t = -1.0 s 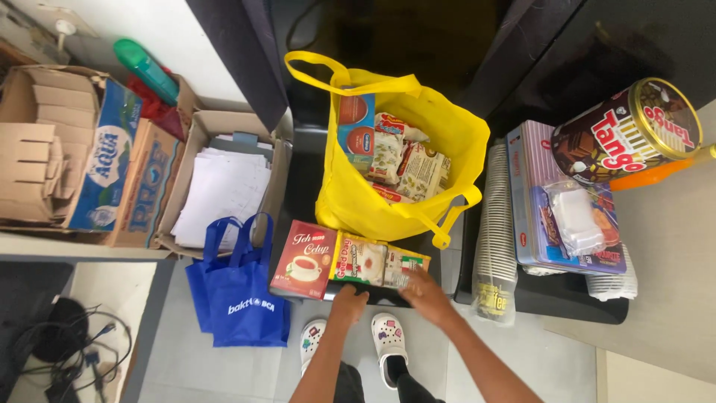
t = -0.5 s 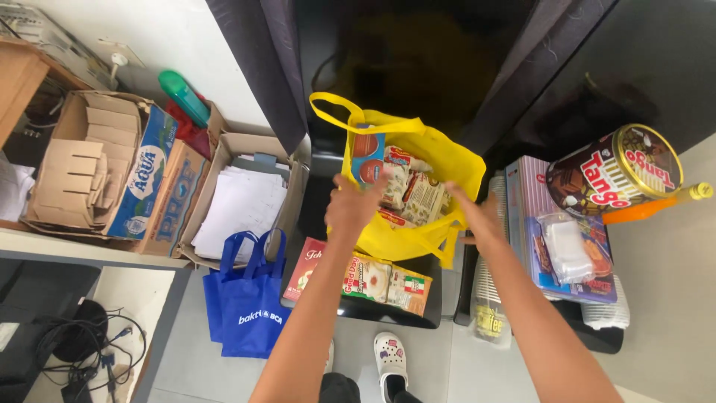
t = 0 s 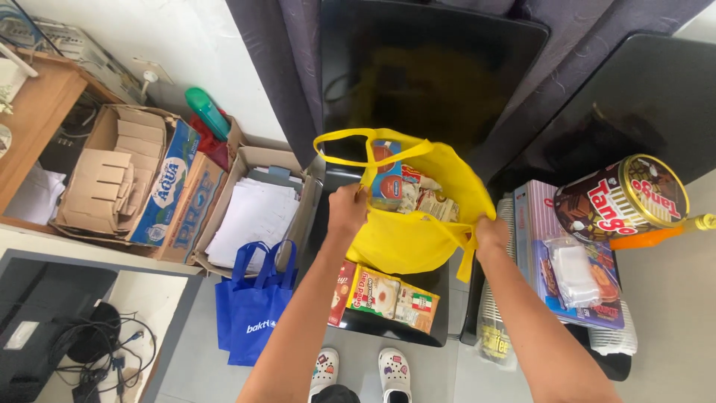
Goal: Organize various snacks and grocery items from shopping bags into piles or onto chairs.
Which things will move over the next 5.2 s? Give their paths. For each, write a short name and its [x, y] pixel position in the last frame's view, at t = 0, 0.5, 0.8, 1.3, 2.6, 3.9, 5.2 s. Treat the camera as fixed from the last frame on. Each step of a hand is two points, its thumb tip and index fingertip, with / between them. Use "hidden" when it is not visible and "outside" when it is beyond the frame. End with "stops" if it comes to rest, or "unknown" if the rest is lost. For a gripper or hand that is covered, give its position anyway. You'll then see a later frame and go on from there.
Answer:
yellow shopping bag: [412, 213] [407, 202] [408, 199] [404, 202] [405, 210] [407, 196] [402, 203]
small blue box: [386, 176] [386, 176] [386, 176] [386, 176] [415, 300] [413, 274] [405, 280]
white and red instant noodle packets: [405, 203] [405, 203] [405, 203] [405, 203] [405, 203] [405, 203] [359, 201]
left hand: [367, 190]/[369, 198] [349, 174]/[354, 175] [347, 172]/[350, 169] [348, 176]/[351, 171] [352, 189]/[340, 171] [361, 214]/[352, 181] [359, 225]/[361, 197]
right hand: [481, 213]/[481, 215] [485, 201]/[484, 198] [491, 197]/[486, 192] [475, 219]/[478, 215] [435, 322]/[427, 286] [437, 288]/[436, 284] [367, 241]/[385, 228]

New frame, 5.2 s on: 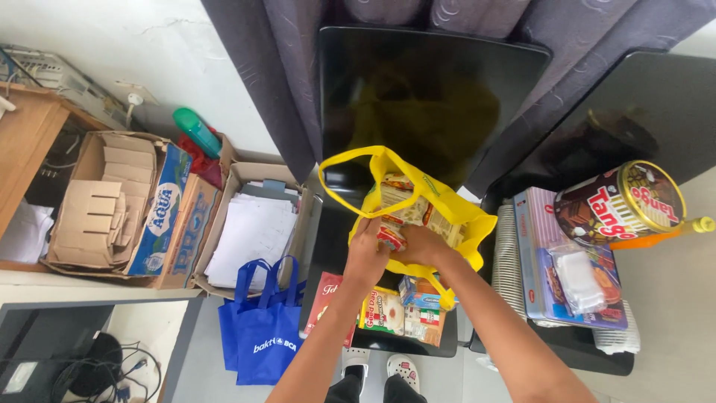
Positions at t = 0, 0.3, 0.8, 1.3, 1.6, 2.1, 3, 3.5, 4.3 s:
white and red instant noodle packets: [392, 232] [398, 229] [463, 218] [382, 257] [349, 264] [344, 275] [349, 285] [293, 296] [345, 222]
instant noodle packet with egg picture: [443, 226] [443, 226] [443, 226] [443, 226] [435, 234] [426, 228] [368, 243] [288, 290] [345, 216]
left hand: [380, 244]/[380, 216] [372, 242]/[371, 210] [376, 249]/[373, 220] [389, 252]/[363, 227] [337, 248]/[330, 235] [334, 260]/[325, 246] [337, 260]/[326, 246] [276, 292]/[258, 273] [338, 215]/[322, 203]
right hand: [387, 257]/[403, 242] [399, 256]/[405, 234] [469, 226]/[461, 223] [393, 277]/[421, 225] [429, 230]/[439, 229] [421, 244]/[439, 210] [405, 265]/[409, 232] [317, 316]/[324, 277] [411, 221]/[416, 196]

